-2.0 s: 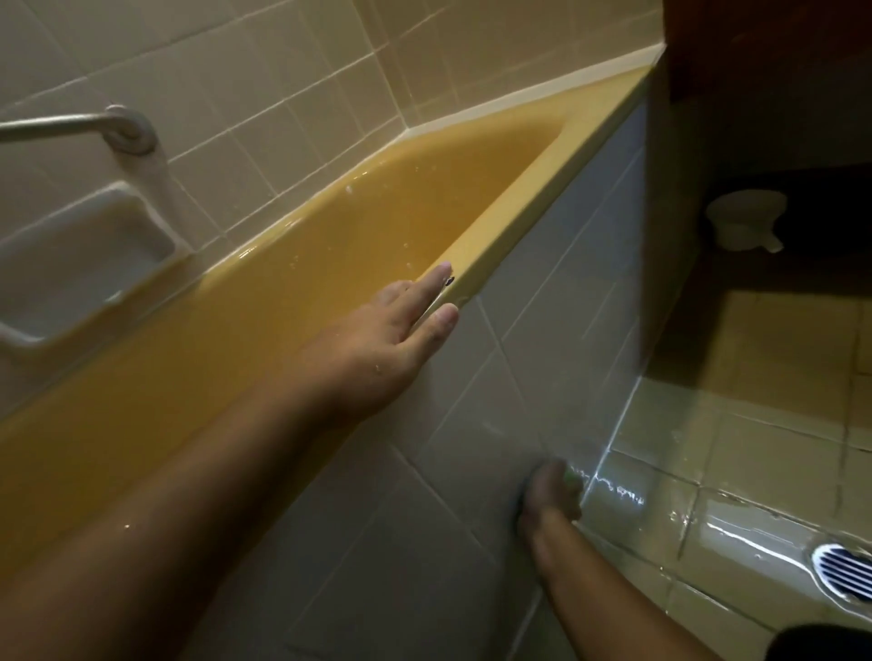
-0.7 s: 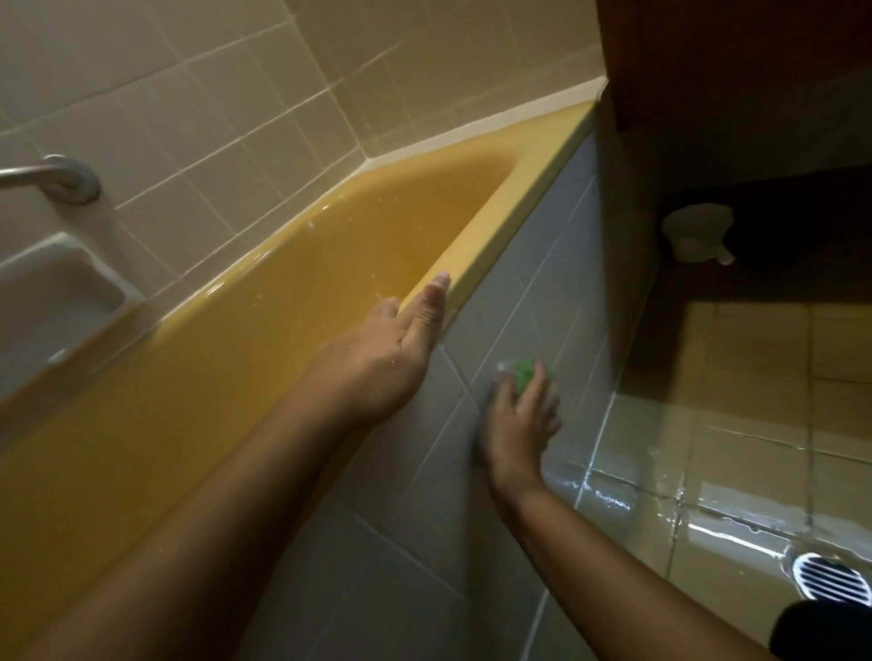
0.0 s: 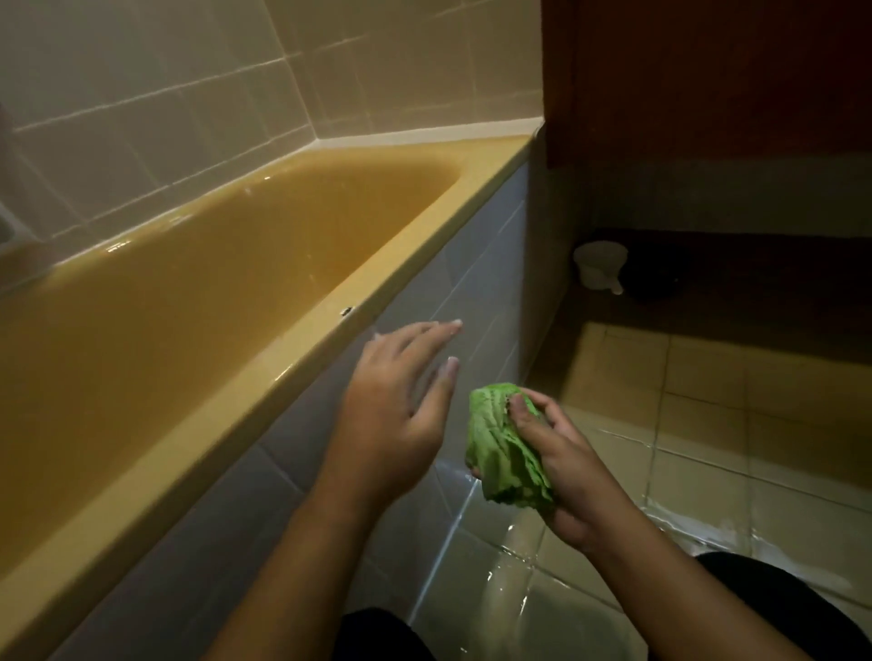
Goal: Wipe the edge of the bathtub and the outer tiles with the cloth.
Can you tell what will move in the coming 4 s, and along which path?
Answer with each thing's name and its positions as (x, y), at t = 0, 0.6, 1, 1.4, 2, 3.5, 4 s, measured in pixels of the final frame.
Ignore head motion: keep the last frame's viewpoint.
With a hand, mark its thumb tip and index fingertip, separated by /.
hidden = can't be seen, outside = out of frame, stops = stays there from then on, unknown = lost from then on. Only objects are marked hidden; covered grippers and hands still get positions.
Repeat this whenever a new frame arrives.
green cleaning cloth: (501, 447) (545, 469) (507, 476) (547, 527) (510, 476) (427, 356) (438, 351)
left hand: (451, 360)/(451, 320) (511, 435)/(504, 429) (483, 439)/(477, 439) (537, 533)/(542, 474) (506, 458)/(486, 403) (409, 374)/(409, 361) (398, 280)/(398, 248)
right hand: (512, 405)/(506, 396) (569, 412)/(559, 400) (527, 479)/(514, 448) (537, 452)/(524, 425) (519, 447)/(538, 398) (420, 372)/(444, 340) (452, 348)/(461, 343)

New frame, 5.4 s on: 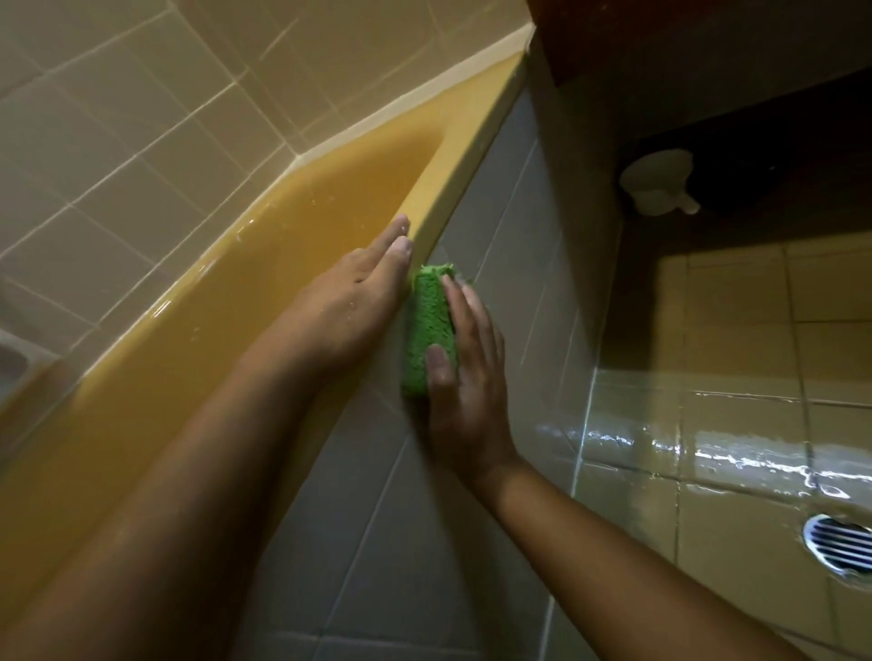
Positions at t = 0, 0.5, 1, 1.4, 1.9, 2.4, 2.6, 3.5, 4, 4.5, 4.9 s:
green cleaning cloth: (428, 327) (566, 469) (428, 288) (447, 244) (566, 425) (516, 279) (465, 197) (565, 396) (486, 139) (577, 314) (565, 292)
left hand: (404, 237)/(411, 205) (423, 245)/(413, 200) (410, 231)/(405, 207) (426, 223)/(420, 191) (447, 226)/(436, 159) (450, 207)/(444, 151) (446, 194)/(445, 154) (469, 172)/(460, 126) (466, 114)/(457, 118) (490, 121)/(479, 95) (496, 112)/(487, 85)
right hand: (441, 339)/(450, 280) (575, 462)/(558, 466) (444, 302)/(455, 251) (441, 266)/(466, 226) (564, 419)/(553, 423) (531, 266)/(537, 266) (469, 205)/(486, 169) (589, 386)/(572, 409) (489, 142)/(496, 116) (584, 298)/(590, 314) (586, 280)/(578, 301)

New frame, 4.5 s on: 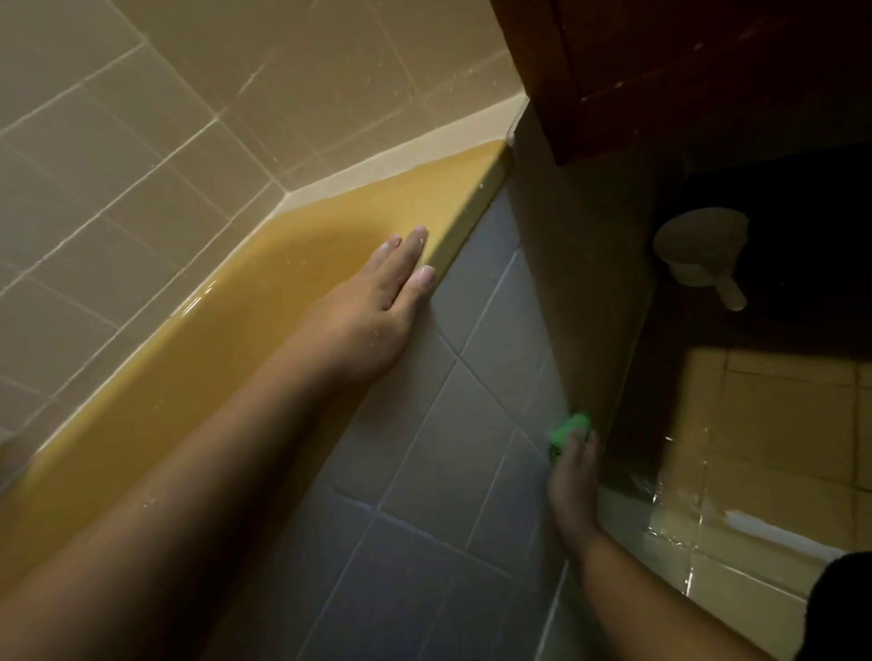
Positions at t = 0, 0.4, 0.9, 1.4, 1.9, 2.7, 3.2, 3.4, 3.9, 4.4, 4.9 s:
green cleaning cloth: (568, 435) (558, 404) (507, 264) (584, 456) (513, 301) (586, 358) (568, 278) (501, 202) (452, 189) (466, 179) (488, 162)
left hand: (427, 271)/(425, 222) (441, 254)/(440, 204) (448, 230)/(451, 188) (464, 215)/(462, 173) (463, 203)/(461, 176) (477, 170)/(470, 147) (473, 171)/(472, 147) (465, 169)/(469, 155) (411, 167)/(435, 188) (399, 115)/(412, 133) (507, 161)/(455, 164)
right hand: (575, 426)/(587, 430) (581, 399)/(574, 413) (508, 281)/(528, 241) (593, 428)/(591, 441) (520, 297)/(548, 283) (590, 342)/(595, 354) (573, 267)/(582, 270) (504, 205)/(527, 171) (457, 162)/(440, 152) (466, 128)/(451, 126) (504, 126)/(479, 138)

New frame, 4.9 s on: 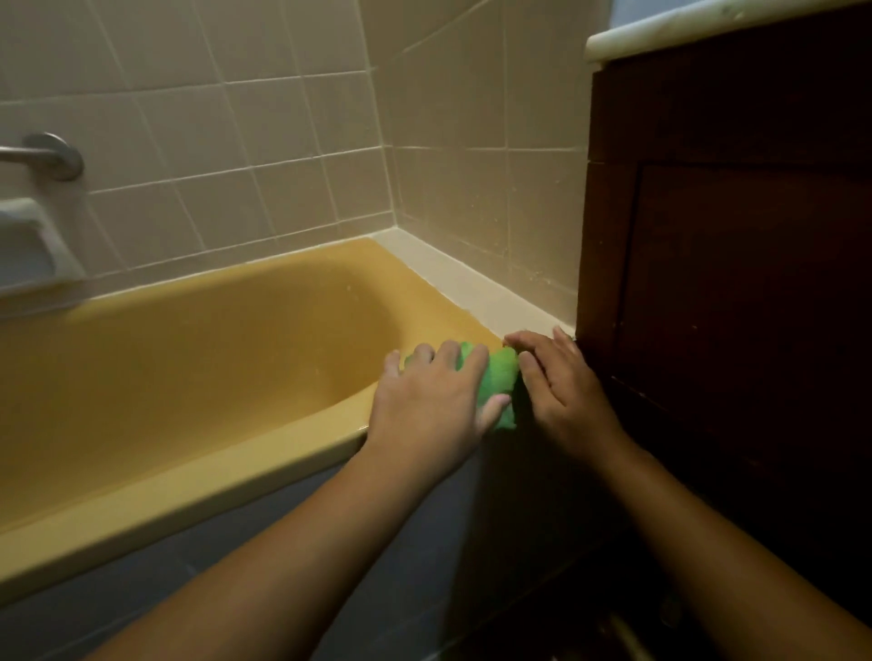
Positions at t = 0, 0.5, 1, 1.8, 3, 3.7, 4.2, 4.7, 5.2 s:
green cleaning cloth: (490, 377) (478, 377) (420, 395) (367, 404) (21, 549) (58, 532) outside outside outside
left hand: (499, 394)/(471, 355) (485, 396)/(456, 381) (441, 416)/(413, 398) (409, 436)/(395, 398) (80, 513)/(79, 512) (106, 505)/(107, 495) outside outside outside
right hand: (527, 357)/(508, 345) (539, 379)/(513, 345) (507, 379)/(492, 345) (454, 420)/(409, 375) (256, 483)/(248, 434) (155, 536)/(136, 484) outside outside outside

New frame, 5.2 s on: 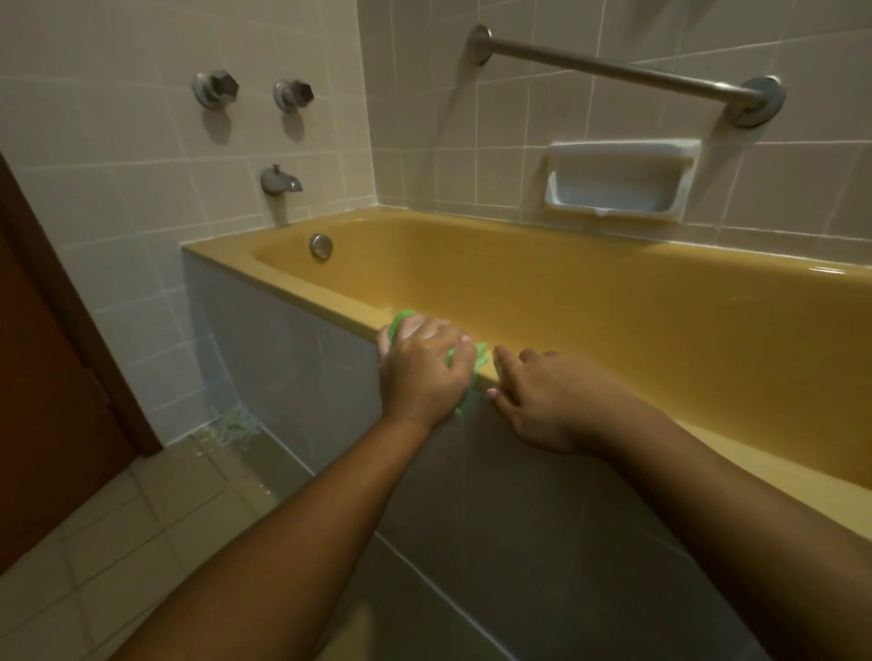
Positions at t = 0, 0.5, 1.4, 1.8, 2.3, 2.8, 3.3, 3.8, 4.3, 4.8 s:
green cleaning cloth: (436, 352) (411, 336) (293, 292) (272, 284) (276, 284) (260, 283) (234, 271) (214, 262) (198, 256) (248, 270)
left hand: (458, 338)/(456, 351) (428, 330)/(431, 340) (300, 281)/(308, 289) (276, 274)/(284, 283) (283, 275)/(290, 285) (262, 267)/(275, 271) (231, 250)/(247, 256) (209, 243)/(225, 253) (194, 239)/(208, 250) (256, 264)/(266, 271)
right hand: (484, 385)/(500, 356) (433, 365)/(449, 341) (322, 317)/(337, 290) (302, 306)/(313, 278) (292, 300)/(309, 276) (272, 287)/(286, 270) (249, 277)/(260, 252) (220, 264)/(239, 248) (208, 260)/(232, 250) (254, 276)/(300, 277)

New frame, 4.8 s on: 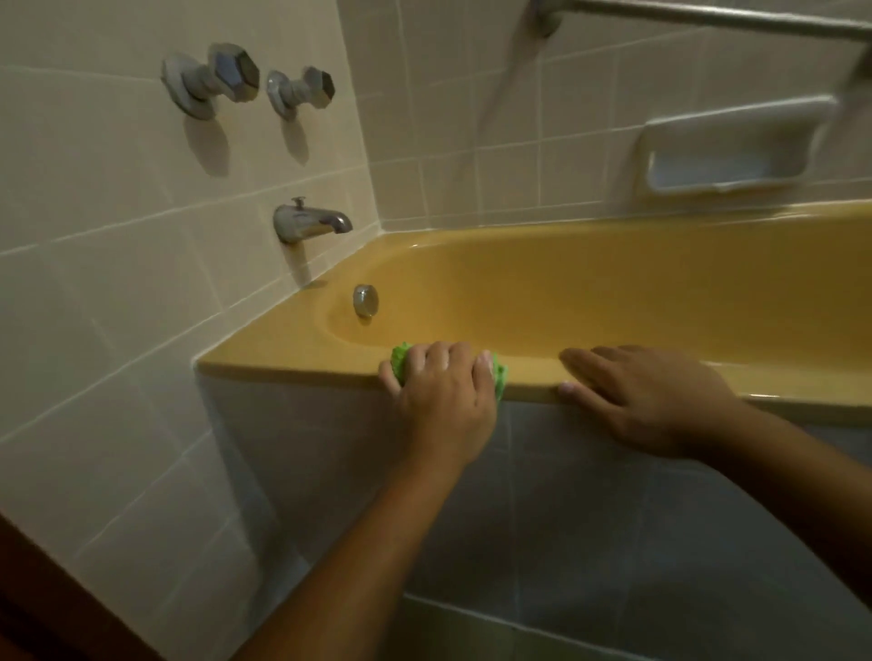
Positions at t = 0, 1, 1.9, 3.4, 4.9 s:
green cleaning cloth: (447, 371) (723, 411) outside outside hidden
left hand: (480, 357)/(471, 363) (731, 447)/(710, 346) outside outside unknown
right hand: (564, 382)/(558, 356) (771, 385)/(752, 374) outside outside unknown

